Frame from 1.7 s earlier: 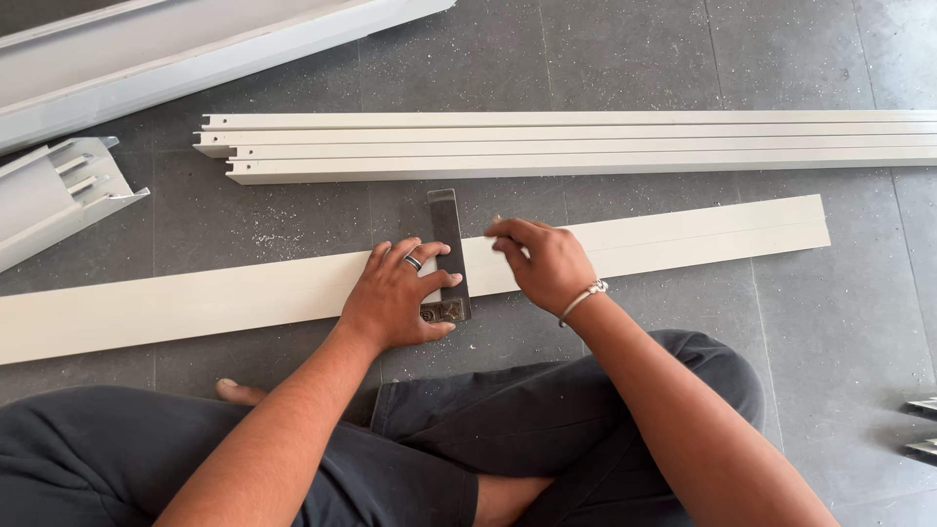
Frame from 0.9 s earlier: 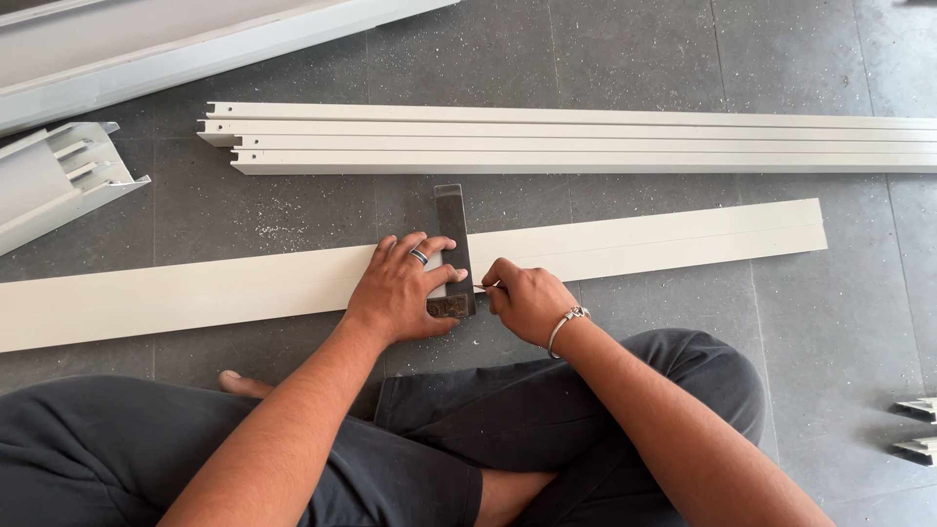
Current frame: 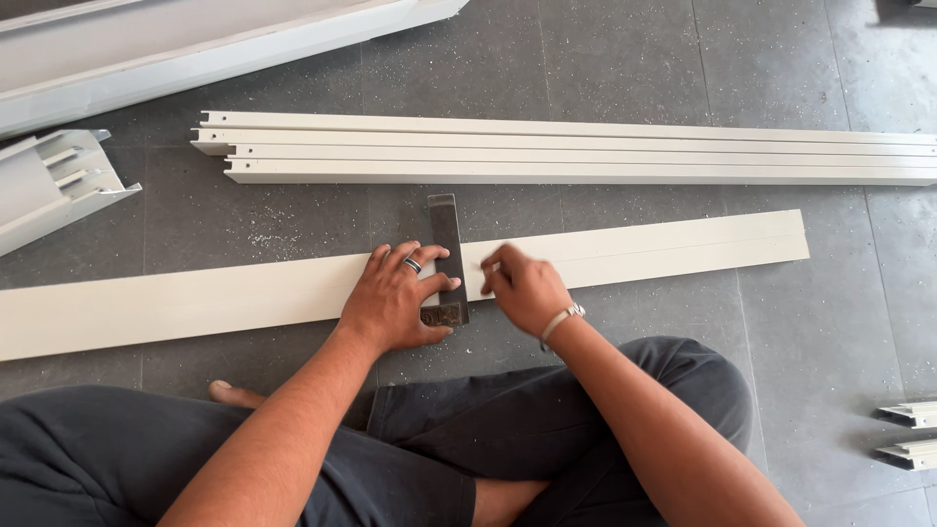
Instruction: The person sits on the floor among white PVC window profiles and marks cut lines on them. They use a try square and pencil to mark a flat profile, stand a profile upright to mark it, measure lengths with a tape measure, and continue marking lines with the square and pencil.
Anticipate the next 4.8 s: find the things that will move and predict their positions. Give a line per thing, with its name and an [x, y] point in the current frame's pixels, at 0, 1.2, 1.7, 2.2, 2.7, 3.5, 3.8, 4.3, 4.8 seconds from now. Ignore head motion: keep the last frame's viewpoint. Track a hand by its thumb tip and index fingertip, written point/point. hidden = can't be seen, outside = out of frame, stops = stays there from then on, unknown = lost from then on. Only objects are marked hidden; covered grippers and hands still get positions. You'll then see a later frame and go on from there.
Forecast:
metal try square: [448, 265] [450, 265] [442, 263] [391, 266] stops
short pencil: [490, 269] [479, 255] [486, 229] [486, 228] [487, 228] [488, 227] [488, 226] [488, 227] [462, 252]
left hand: [444, 340]/[449, 288] [447, 339]/[453, 286] [443, 338]/[462, 273] [387, 340]/[396, 266] [392, 340]/[402, 270] stops
right hand: [492, 269]/[487, 268] [477, 256]/[482, 254] [488, 306]/[479, 235] [487, 302]/[478, 235] [486, 303]/[479, 236] [480, 304]/[478, 235] [480, 305]/[479, 235] [480, 305]/[479, 235] [460, 278]/[439, 259]

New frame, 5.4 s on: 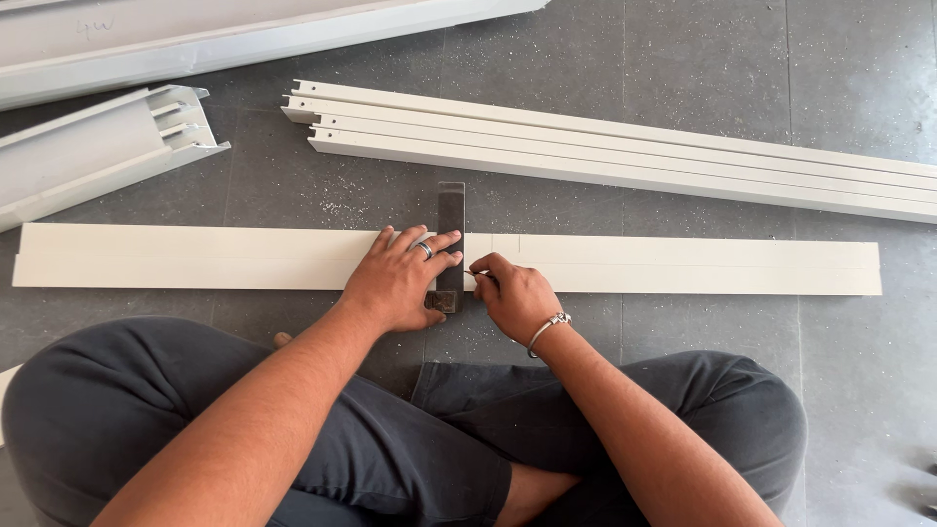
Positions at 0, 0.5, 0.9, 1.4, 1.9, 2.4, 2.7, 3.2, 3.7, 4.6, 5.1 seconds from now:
metal try square: [451, 252] [451, 251] [451, 252] [451, 251] [451, 252] [453, 251] [448, 249] [559, 337] [553, 342] hidden hidden
short pencil: [477, 272] [477, 291] [499, 265] [479, 239] [480, 244] [491, 211] [472, 204] hidden hidden hidden hidden
left hand: [438, 329]/[456, 258] [438, 328]/[454, 257] [438, 328]/[455, 259] [439, 328]/[457, 259] [439, 329]/[457, 260] [439, 325]/[458, 257] [443, 330]/[454, 257] [411, 260]/[409, 224] [415, 253]/[416, 231] unknown
right hand: [483, 278]/[479, 272] [477, 286]/[476, 284] [490, 266]/[485, 267] [480, 242]/[479, 241] [479, 246]/[480, 247] [497, 214]/[484, 199] [455, 216]/[463, 198] [622, 317]/[637, 308] [551, 260]/[551, 233] outside unknown

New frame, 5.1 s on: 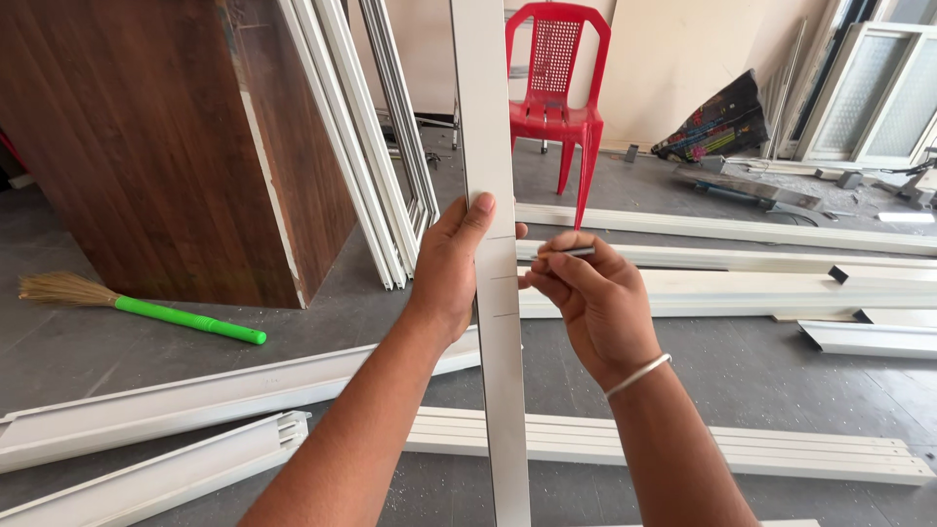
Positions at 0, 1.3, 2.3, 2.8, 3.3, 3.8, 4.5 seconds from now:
short pencil: [565, 253] [564, 248] [572, 281] [569, 312] [575, 277] [552, 260] [545, 244]
flat white window profile: [495, 249] [509, 259] [519, 271] [517, 271] [511, 269] [512, 270] [519, 270]
left hand: [482, 194]/[511, 205] [500, 190]/[525, 211] [516, 188]/[540, 204] [513, 191]/[533, 209] [504, 194]/[523, 216] [505, 197]/[528, 215] [514, 192]/[538, 210]
right hand: [561, 253]/[553, 244] [542, 249]/[542, 240] [552, 286]/[554, 279] [551, 309]/[553, 301] [583, 277]/[559, 266] [578, 259]/[550, 253] [551, 243]/[543, 251]

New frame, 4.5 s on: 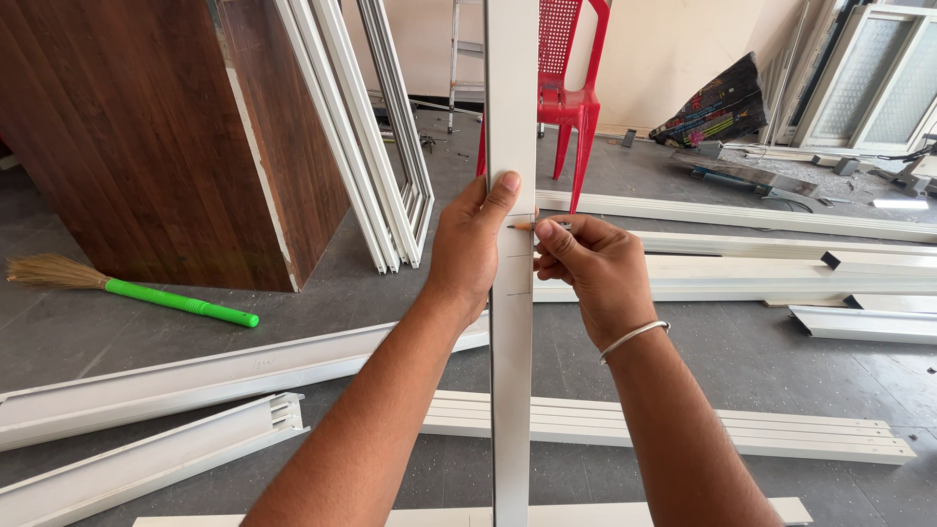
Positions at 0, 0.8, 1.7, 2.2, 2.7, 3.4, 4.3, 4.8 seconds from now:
short pencil: [539, 225] [540, 219] [541, 218] [539, 267] [542, 264] [565, 263] [366, 326] [368, 329]
flat white window profile: [512, 252] [512, 251] [514, 252] [509, 252] [512, 253] [491, 260] [287, 299] [287, 305]
left hand: [508, 172]/[533, 191] [507, 173]/[530, 191] [508, 176]/[528, 194] [506, 171]/[528, 189] [509, 172]/[531, 191] [478, 182]/[504, 198] [227, 273]/[293, 242] [225, 276]/[289, 242]
right hand: [545, 225]/[537, 233] [550, 218]/[539, 216] [553, 219]/[537, 225] [547, 257]/[532, 263] [549, 269]/[537, 272] [581, 267]/[578, 264] [352, 329]/[346, 317] [354, 328]/[348, 316]

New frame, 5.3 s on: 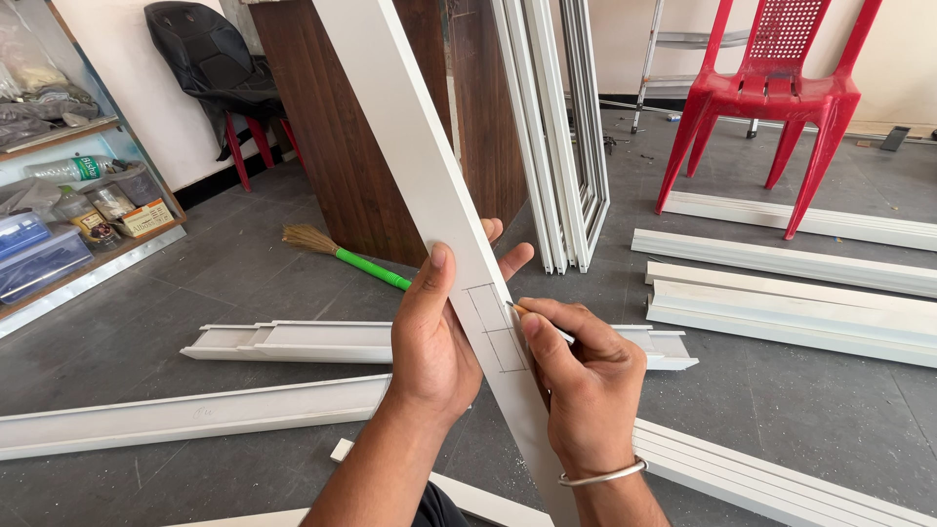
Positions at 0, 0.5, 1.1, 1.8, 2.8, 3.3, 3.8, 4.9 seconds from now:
short pencil: [542, 322] [565, 344] [552, 357] [554, 354] hidden hidden hidden [867, 227]
flat white window profile: [473, 283] [478, 290] [479, 297] [480, 298] outside hidden hidden hidden
flat white window profile: [480, 502] [480, 502] [480, 502] [480, 502] [480, 502] [480, 502] outside [659, 250]
left hand: [428, 249]/[483, 223] [429, 251]/[484, 221] [425, 248]/[476, 217] [424, 250]/[477, 213] outside unknown
right hand: [529, 320]/[526, 306] [553, 335]/[546, 323] [540, 356]/[533, 344] [546, 345]/[539, 334] outside [587, 496]/[579, 474] outside [824, 225]/[807, 200]

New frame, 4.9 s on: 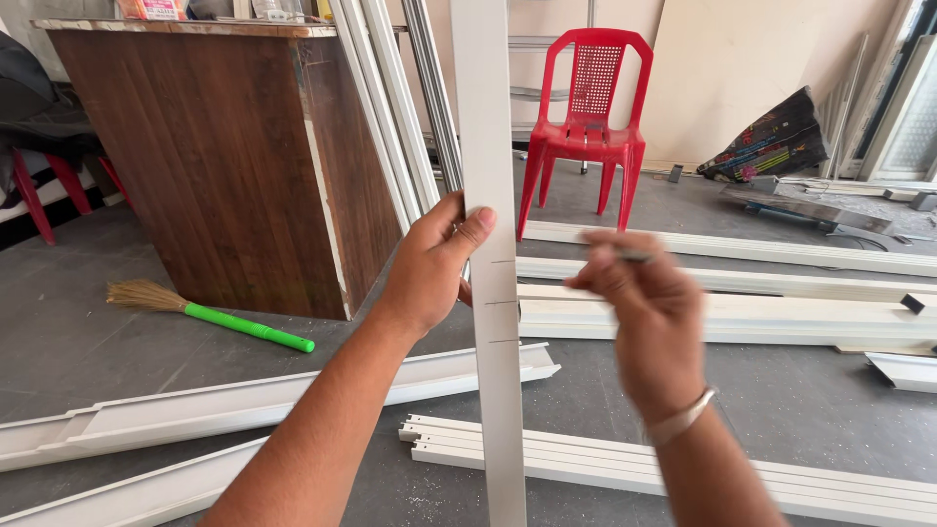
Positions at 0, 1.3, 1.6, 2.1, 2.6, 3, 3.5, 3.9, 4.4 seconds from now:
short pencil: [627, 255] [567, 267] [567, 262] [563, 279] [563, 281] [563, 305] [564, 323] [562, 320] [552, 283]
left hand: [486, 206]/[496, 196] [509, 202]/[515, 202] [509, 202]/[517, 210] [509, 200]/[517, 206] [510, 200]/[516, 209] [509, 198]/[517, 206] [510, 197]/[518, 212] [505, 201]/[512, 215] [500, 197]/[510, 212]
right hand: [603, 255]/[591, 237] [546, 263]/[544, 254] [547, 261]/[543, 251] [545, 275]/[543, 265] [543, 287]/[542, 277] [543, 306]/[541, 296] [543, 322]/[542, 311] [542, 328]/[541, 317] [564, 279]/[542, 274]

